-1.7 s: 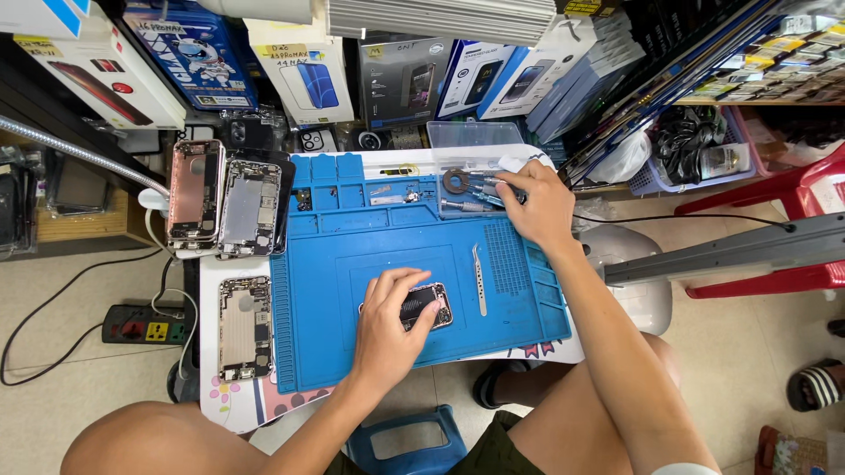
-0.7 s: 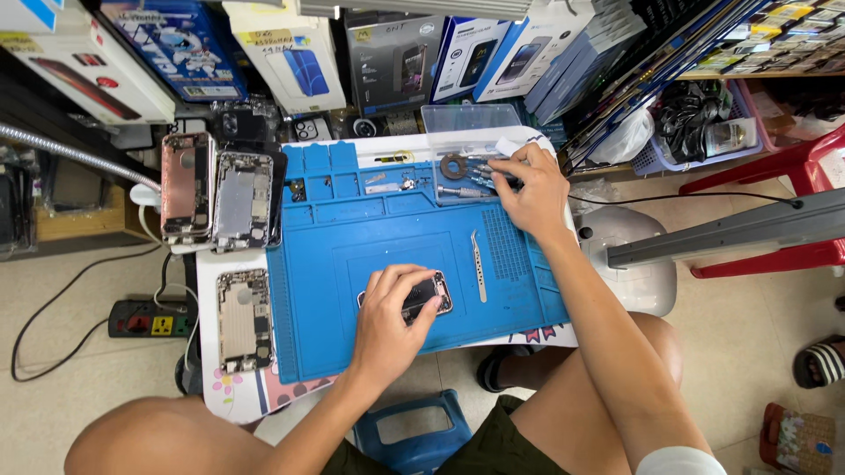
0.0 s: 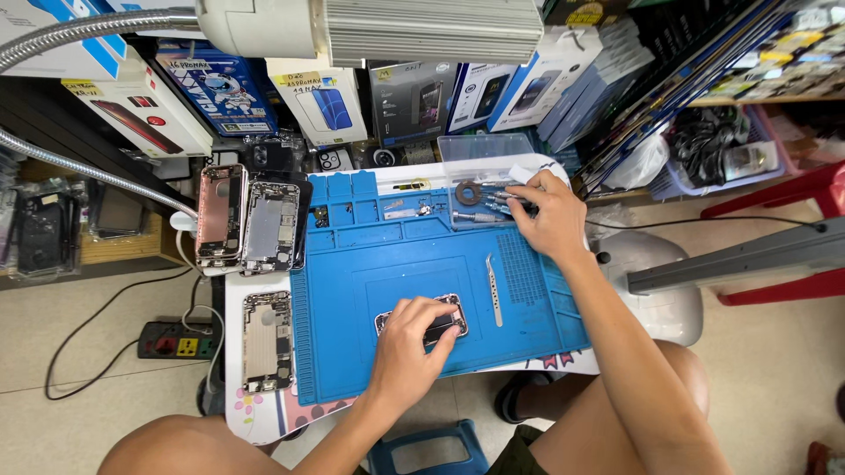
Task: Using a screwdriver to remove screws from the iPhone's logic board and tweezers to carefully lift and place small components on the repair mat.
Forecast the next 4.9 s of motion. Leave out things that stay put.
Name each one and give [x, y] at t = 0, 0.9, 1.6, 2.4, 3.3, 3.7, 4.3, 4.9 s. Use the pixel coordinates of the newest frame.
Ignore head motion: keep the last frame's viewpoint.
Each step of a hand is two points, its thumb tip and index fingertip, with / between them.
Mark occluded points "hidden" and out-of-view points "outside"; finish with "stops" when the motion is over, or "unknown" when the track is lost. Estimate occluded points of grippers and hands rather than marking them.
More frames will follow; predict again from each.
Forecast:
silver precision screwdriver with gold cap: hidden [503, 196] [451, 276] [431, 298] [427, 327] [426, 327] [433, 328] [418, 325]
white cleaning wipe: [527, 173] [527, 173] [527, 173] [531, 191] [461, 298] [465, 303] [473, 328] [485, 310]
left hand: [456, 327]/[457, 311] [458, 332]/[458, 313] [439, 305]/[442, 285] [434, 306]/[440, 291] [451, 311]/[454, 328] [445, 313]/[451, 326] [437, 327]/[441, 325] [422, 320]/[433, 328]
right hand: [512, 199]/[508, 190] [509, 197]/[509, 195] [459, 277]/[457, 275] [546, 205]/[541, 205] [488, 292]/[479, 272] [470, 303]/[467, 295] [474, 312]/[477, 332] [515, 297]/[505, 309]

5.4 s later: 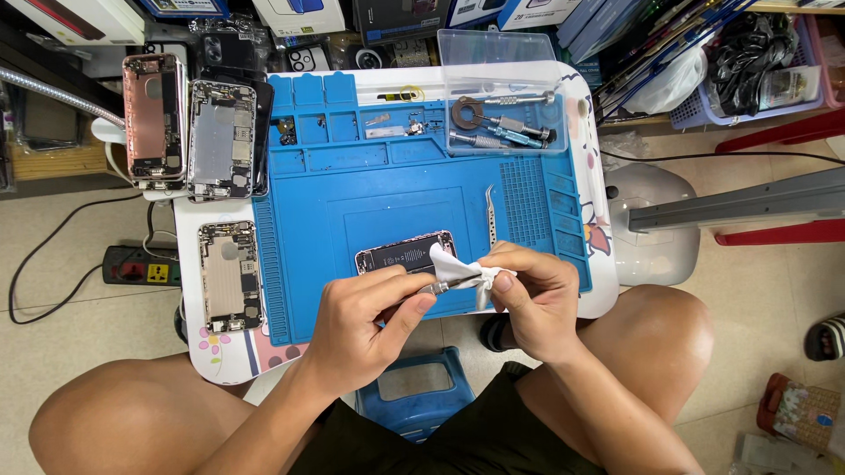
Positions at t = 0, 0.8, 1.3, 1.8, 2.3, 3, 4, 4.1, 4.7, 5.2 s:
silver precision screwdriver with gold cap: [433, 289] [435, 296] [409, 307] [426, 305] [431, 306] [388, 238] [537, 236] [538, 214] [475, 222] [467, 224]
white cleaning wipe: [463, 270] [470, 266] [459, 275] [477, 313] [486, 302] [569, 100] [554, 111] stops
left hand: [426, 290]/[442, 284] [432, 301]/[449, 298] [437, 297]/[447, 294] [442, 314]/[445, 297] [448, 310]/[447, 300] [392, 253]/[401, 238] [475, 284]/[461, 265] [455, 285]/[451, 256] [432, 277]/[434, 249] [431, 277]/[431, 248]
right hand: [490, 275]/[478, 268] [502, 255]/[475, 267] [488, 281]/[473, 272] [480, 288]/[482, 314] [476, 272]/[494, 307] [584, 92]/[576, 106] [536, 238]/[519, 225] [546, 212]/[530, 208] [464, 219]/[468, 225] [452, 224]/[457, 227]

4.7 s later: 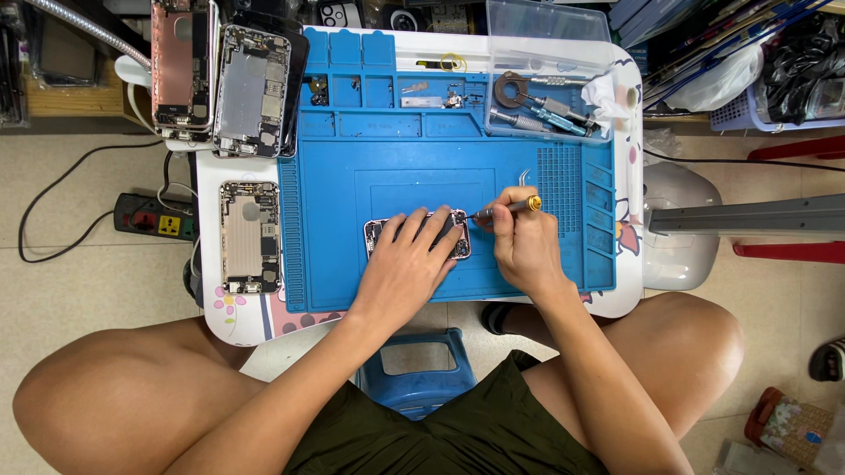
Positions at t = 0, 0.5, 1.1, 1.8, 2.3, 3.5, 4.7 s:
silver precision screwdriver with gold cap: [507, 208] [497, 209] [492, 210] [482, 213] [472, 207] stops
right hand: [497, 203]/[498, 211] [482, 207]/[486, 211] [480, 208]/[484, 213] [471, 206]/[474, 196] [467, 199]/[459, 187] [469, 209]/[466, 201] [466, 222]/[455, 214]

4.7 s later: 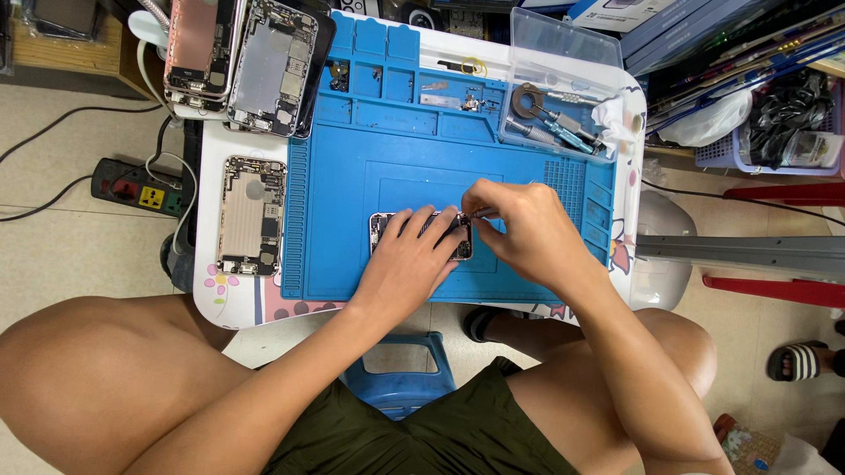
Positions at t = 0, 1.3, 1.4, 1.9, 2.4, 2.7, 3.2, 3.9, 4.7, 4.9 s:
right hand: [477, 223]/[468, 213] [479, 218]/[470, 205] [476, 213]/[472, 200] [478, 214]/[481, 210] [465, 216]/[473, 200] [477, 214]/[471, 205] [480, 209]/[474, 204] [475, 206]/[466, 187] [469, 218]/[471, 203] [473, 214]/[468, 204]

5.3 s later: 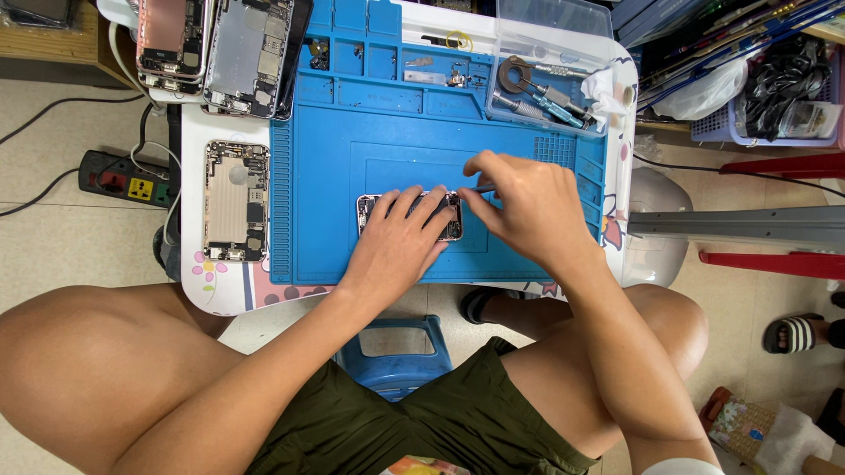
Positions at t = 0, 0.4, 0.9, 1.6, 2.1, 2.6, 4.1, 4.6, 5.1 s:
silver precision screwdriver with gold cap: [479, 190] [531, 179] [517, 176] [490, 183] [488, 185] [495, 180] [481, 190] stops
left hand: [444, 243]/[450, 213] [446, 242]/[452, 211] [446, 241]/[454, 211] [445, 242]/[452, 210] [446, 241]/[451, 212] [446, 242]/[452, 211] [445, 246]/[448, 213] [497, 181]/[514, 177] [496, 176]/[505, 180]
right hand: [470, 193]/[465, 176] [507, 176]/[526, 146] [491, 172]/[492, 178] [463, 180]/[469, 188] [458, 184]/[468, 189] [469, 176]/[472, 189] [453, 190]/[457, 195] [467, 193]/[484, 200] [467, 192]/[476, 202]

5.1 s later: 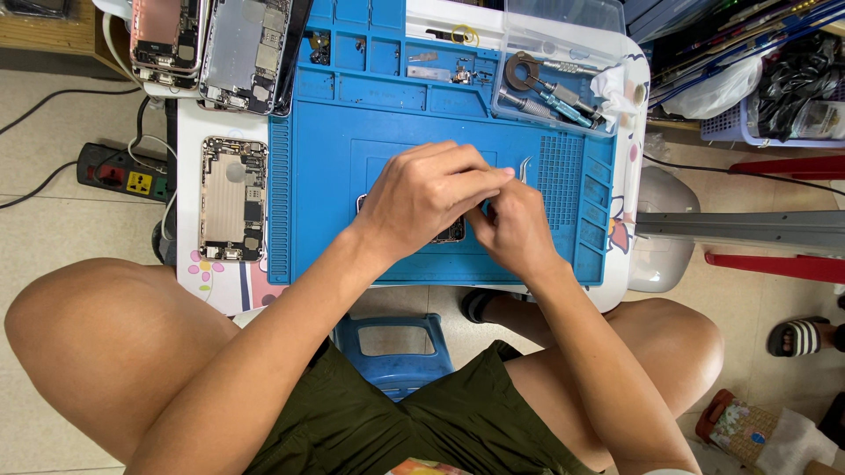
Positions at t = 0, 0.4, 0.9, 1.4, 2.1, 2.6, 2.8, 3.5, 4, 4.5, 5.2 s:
left hand: [497, 179]/[506, 183] [499, 185]/[506, 184] [497, 179]/[507, 183] [499, 180]/[507, 186] [500, 181]/[511, 185] [503, 185]/[511, 189] [505, 185]/[513, 189] [478, 203]/[495, 156] [428, 246]/[434, 200] [434, 246]/[446, 217] [434, 244]/[447, 216]
right hand: [468, 193]/[477, 203] [472, 192]/[486, 198] [468, 195]/[484, 203] [461, 199]/[481, 210] [464, 199]/[479, 200] [471, 202]/[492, 203] [478, 198]/[491, 207] [467, 196]/[471, 190] stops

